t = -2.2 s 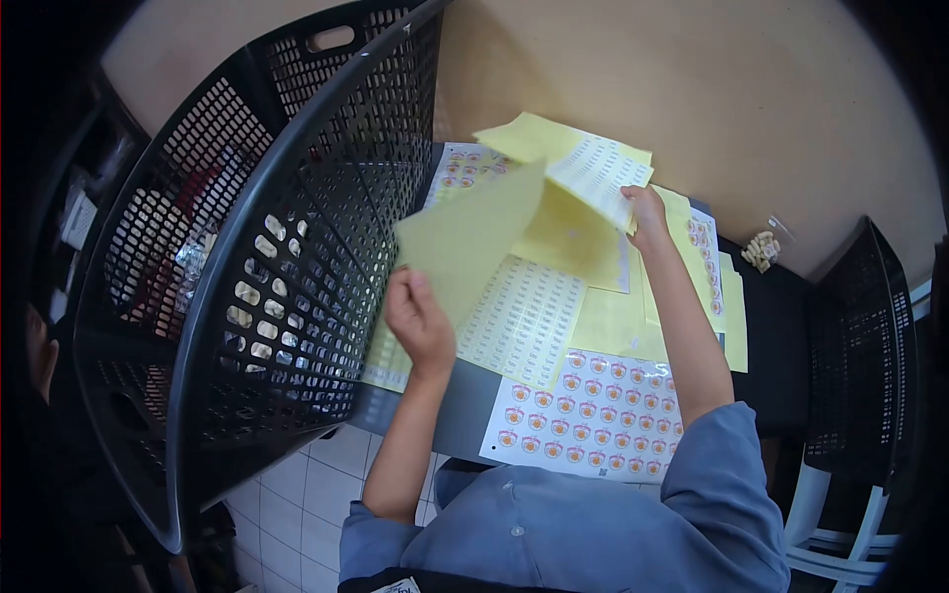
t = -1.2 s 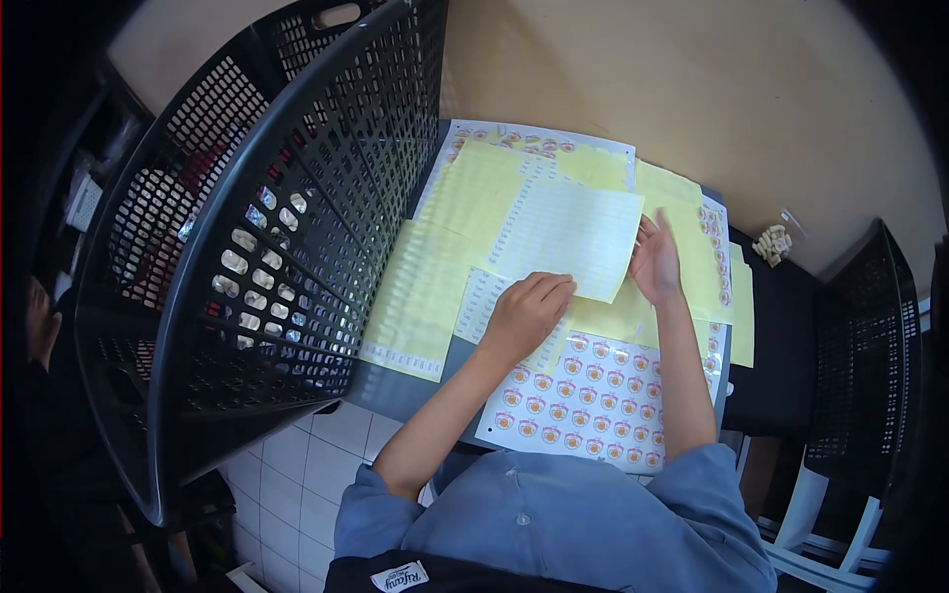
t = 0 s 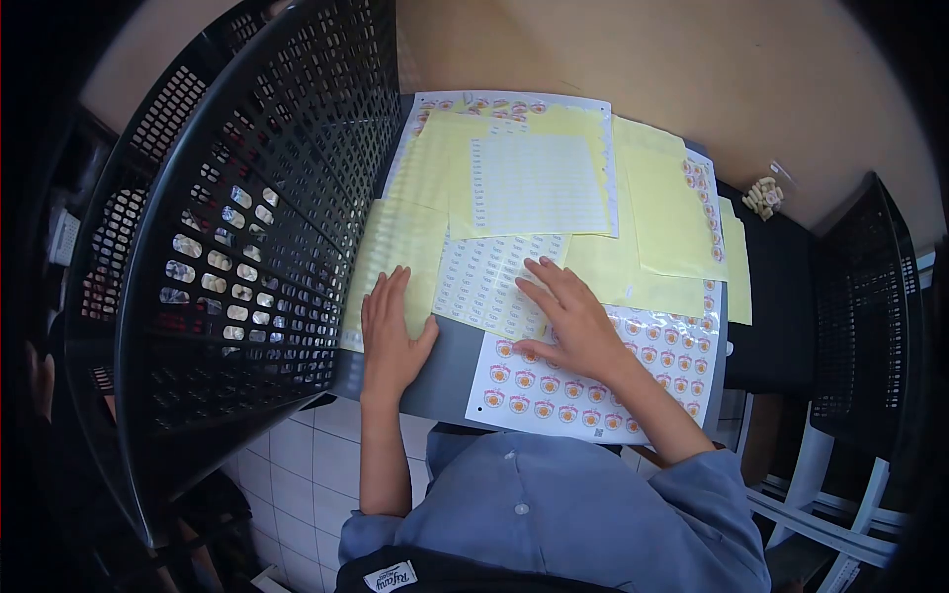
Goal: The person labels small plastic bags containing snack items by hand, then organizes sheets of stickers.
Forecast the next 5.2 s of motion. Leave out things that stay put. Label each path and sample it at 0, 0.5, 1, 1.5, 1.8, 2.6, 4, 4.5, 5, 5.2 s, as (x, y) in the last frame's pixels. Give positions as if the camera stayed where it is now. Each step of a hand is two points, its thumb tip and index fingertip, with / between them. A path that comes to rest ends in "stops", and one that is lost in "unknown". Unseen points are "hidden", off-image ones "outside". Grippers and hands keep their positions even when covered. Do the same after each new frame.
clear bag of snacks: hidden hidden hidden hidden hidden hidden hidden (190, 92) outside (731, 203)
full sheet of printed labels: (497, 279) (486, 280) (475, 292) (503, 307) (518, 304) (507, 302) (486, 305) stops
yellow sheet with one label row: (393, 264) (389, 265) (388, 250) (389, 266) (392, 284) stops
large black plastic basket: (215, 245) (215, 245) (215, 245) (215, 245) (215, 245) (215, 245) (165, 241) (209, 239) stops
left hand: (429, 321)/(408, 273) (403, 306)/(394, 272) (369, 291)/(376, 270) (420, 314)/(409, 282) (501, 360)/(498, 301) (526, 369)/(512, 309) (291, 272)/(293, 254) (166, 100)/(165, 98) unknown
right hand: (526, 335)/(529, 286) (521, 342)/(521, 307) (523, 359)/(524, 328) (525, 377)/(528, 347) (535, 349)/(540, 331) (606, 234)/(615, 205) (132, 433)/(137, 362) (378, 208)/(367, 165) (850, 149)/(865, 112) (837, 177)/(837, 136)

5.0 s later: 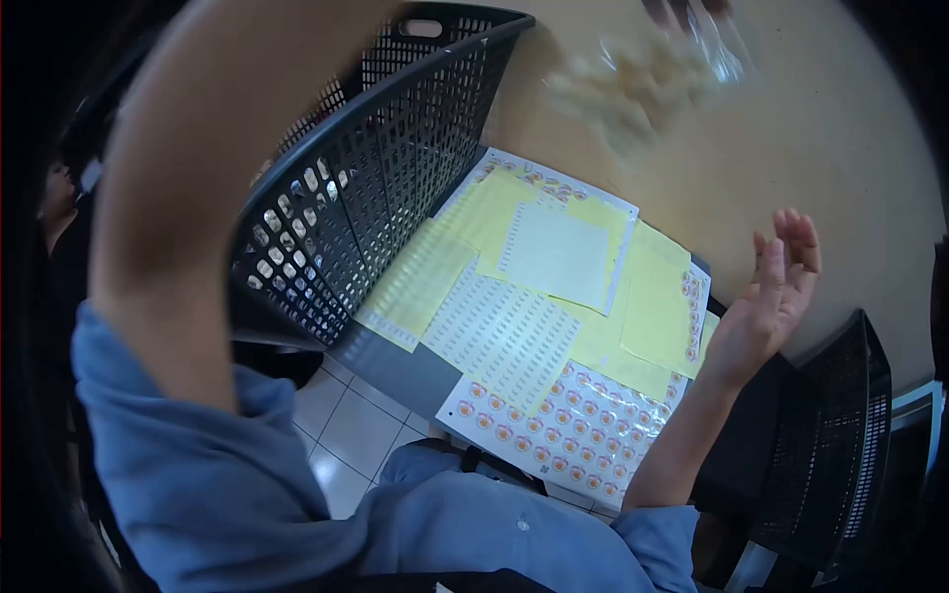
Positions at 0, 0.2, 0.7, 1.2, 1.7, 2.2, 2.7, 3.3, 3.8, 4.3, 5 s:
clear bag of snacks: (638, 89) (683, 275) (597, 356) (573, 337) (590, 347) (649, 379) (638, 369) (552, 328) (415, 364) (380, 363) (423, 375)
sheet of mostly blank white labels: (549, 252) (549, 252) (549, 252) (549, 252) (549, 252) (549, 252) (549, 252) (549, 252) (549, 252) (549, 252) (526, 301)
left hand: (717, 10)/outside (757, 233)/(740, 224) (610, 330)/(614, 318) (582, 321)/(579, 313) (591, 327)/(585, 316) (660, 366)/(650, 293) (640, 343)/(604, 261) (517, 267)/(494, 197) (460, 272)/(492, 282) (433, 295)/(451, 319) (478, 309)/(492, 317)
right hand: (775, 241)/(801, 217) (771, 267)/(785, 242) (627, 333)/(638, 323) (594, 325)/(602, 323) (613, 335)/(619, 331) (676, 371)/(673, 368) (691, 358)/(667, 349) (624, 317)/(595, 308) (580, 348)/(600, 328) (522, 296)/(548, 267) (505, 335)/(500, 319)

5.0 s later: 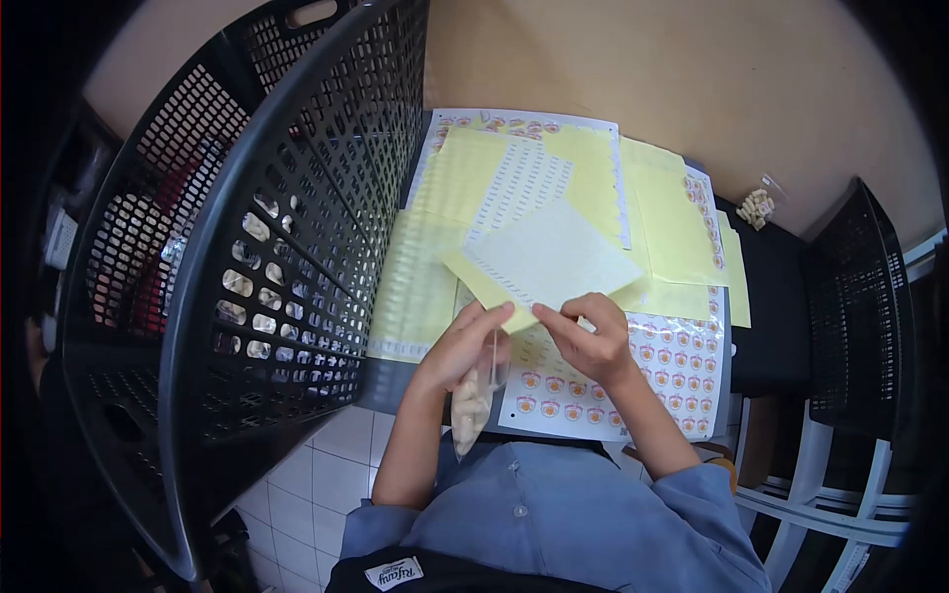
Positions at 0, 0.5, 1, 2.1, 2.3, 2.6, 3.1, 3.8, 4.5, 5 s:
clear bag of snacks: (474, 397) (515, 410) (514, 421) (693, 349) (719, 341) (759, 310) (766, 303) (721, 310) (692, 328) (684, 283)
sheet of mostly blank white labels: (543, 264) (524, 261) (525, 276) (531, 290) stops
small white label: hidden hidden (561, 338) hidden hidden (777, 321) (757, 317) (695, 319) (671, 285) hidden
left hand: (507, 303)/(522, 302) (546, 325)/(552, 326) (545, 345)/(546, 348) (692, 343)/(698, 299) (719, 326)/(719, 291) (746, 329)/(755, 294) (747, 329)/(755, 292) (701, 335)/(710, 303) (667, 279)/(679, 279) (671, 244)/(685, 246)
right hand: (547, 319)/(539, 307) (565, 333)/(568, 320) (567, 340)/(565, 339) (751, 354)/(721, 326) (767, 337)/(753, 316) (771, 329)/(784, 327) (746, 328)/(766, 319) (697, 349)/(706, 320) (735, 273)/(738, 267) (725, 268)/(725, 267)

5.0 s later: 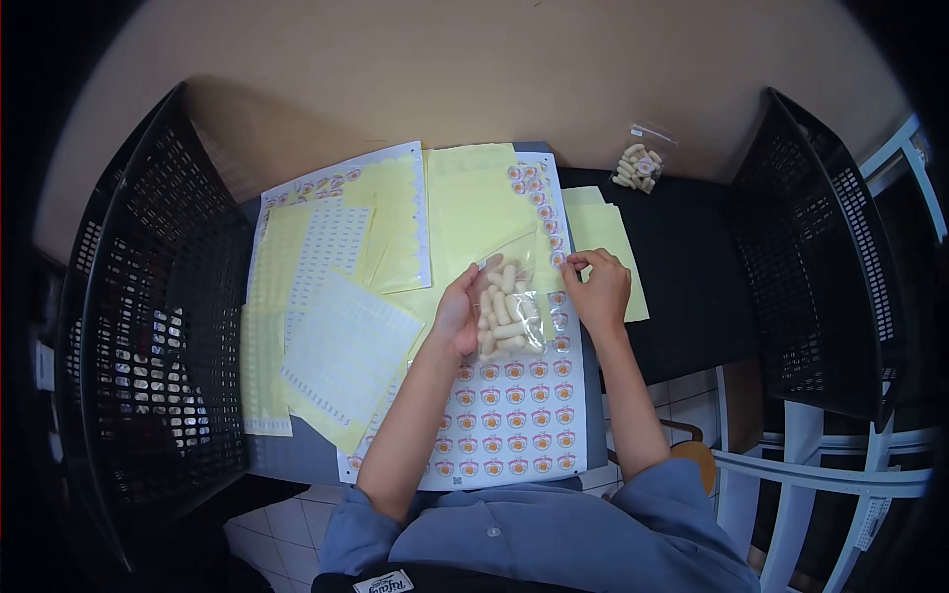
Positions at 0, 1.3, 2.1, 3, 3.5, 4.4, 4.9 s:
clear bag of snacks: (509, 304) (519, 317) (532, 320) (626, 298) (664, 190) (641, 169) (641, 169)
small white label: hidden (493, 270) (501, 273) (596, 263) hidden hidden hidden
round pink logo sticker: (560, 259) (529, 317) (537, 325) (623, 313) (663, 199) (646, 179) hidden
left hand: (475, 265)/(504, 258) (482, 266)/(520, 275) (531, 328)/(520, 276) (625, 315)/(616, 291) (621, 327)/(615, 286) (630, 336)/(618, 311) (382, 348)/(358, 325)
right hand: (569, 267)/(571, 265) (539, 313)/(543, 309) (544, 316)/(577, 263) (627, 315)/(648, 267) (666, 201)/(674, 191) (660, 190)/(682, 184) (526, 245)/(525, 227)

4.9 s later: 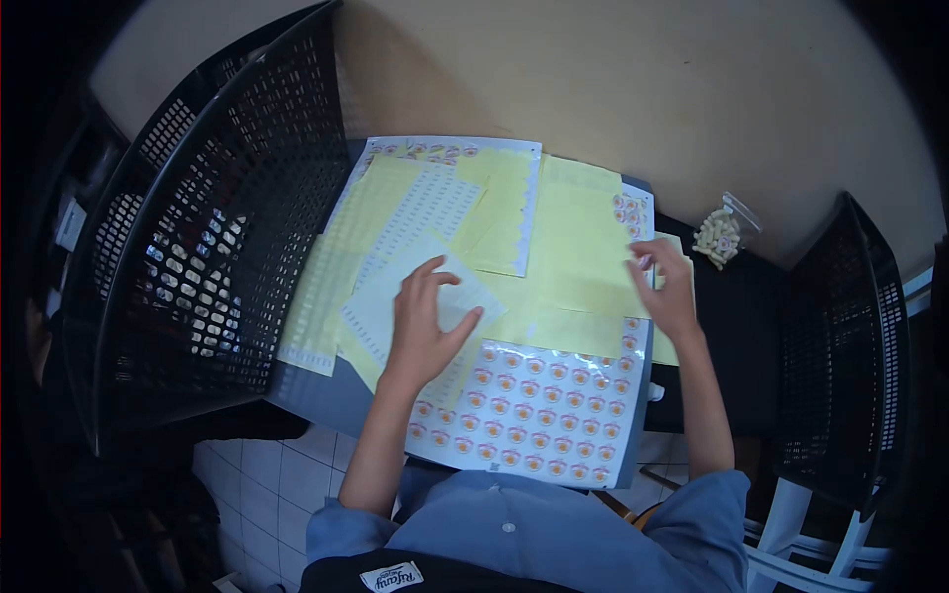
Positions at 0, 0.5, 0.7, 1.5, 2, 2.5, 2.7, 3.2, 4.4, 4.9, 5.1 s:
sheet of mostly blank white labels: (415, 314) (412, 318) (414, 316) (549, 364) (505, 376) stops
yellow sheet with one label row: (316, 305) (316, 305) (316, 305) (320, 299) (317, 297) (405, 331) (411, 328) (519, 287) (555, 261) (465, 199) (445, 184)
half-used yellow label sheet: (412, 211) (412, 211) (412, 211) (412, 211) (412, 211) (412, 211) (412, 211) (412, 211) (422, 194) (424, 173) (435, 167)
left hand: (475, 315)/(460, 287) (370, 343)/(306, 288) (371, 345)/(311, 286) (338, 342)/(301, 315) (318, 335)/(323, 326) (396, 402)/(402, 386) (397, 418)/(399, 392) (469, 303)/(480, 282) (382, 216)/(392, 202) (396, 216)/(409, 183) (401, 214)/(411, 185)
right hand: (631, 266)/(635, 250) (440, 307)/(458, 255) (442, 289)/(453, 255) (593, 346)/(597, 324) (482, 335)/(491, 299) (462, 305)/(462, 301) (475, 325)/(476, 302) (680, 325)/(619, 261) (635, 292)/(618, 278) (473, 164)/(463, 168) (451, 150)/(442, 158)

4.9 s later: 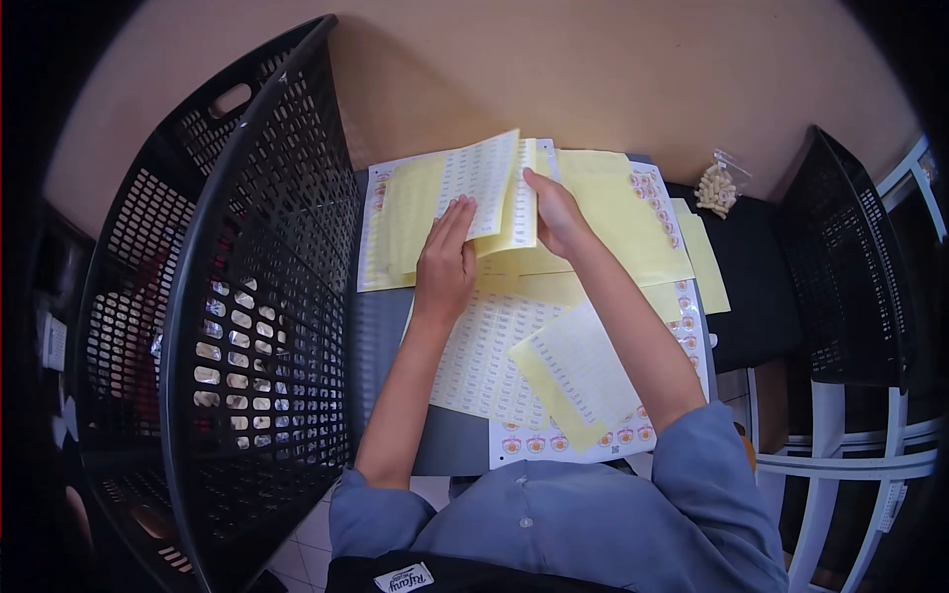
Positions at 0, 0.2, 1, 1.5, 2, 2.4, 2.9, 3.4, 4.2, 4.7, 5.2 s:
yellow sheet with one label row: (512, 208) (491, 196) (467, 194) (446, 183) (475, 199) (394, 177) (469, 188) hidden hidden hidden hidden
half-used yellow label sheet: (463, 190) (467, 182) (451, 198) (440, 184) (442, 200) (391, 177) (432, 188) (465, 157) (612, 175) (484, 183) (479, 197)
half-used yellow label sheet: (408, 230) (408, 230) (408, 230) (463, 233) (482, 237) (466, 236) (467, 212) (538, 157) (627, 204) (521, 192) (505, 206)
yellow sheet with a few label rows: hidden hidden hidden hidden hidden hidden hidden (368, 258) (437, 226) (395, 194) (397, 208)
left hand: (463, 238)/(471, 201) (471, 235)/(473, 203) (445, 249)/(451, 215) (437, 234)/(434, 211) (439, 255)/(451, 208) (385, 221)/(386, 203) (437, 246)/(443, 200) (434, 226)/(430, 180) (484, 240)/(471, 219) (439, 184)/(424, 161) (458, 211)/(433, 190)
right hand: (527, 171)/(507, 177) (501, 160)/(483, 170) (494, 242)/(527, 200) (487, 237)/(519, 209) (499, 250)/(524, 214) (503, 250)/(523, 215) (475, 188)/(472, 170) (517, 163)/(519, 146) (656, 212)/(661, 198) (510, 187)/(512, 174) (497, 196)/(503, 179)

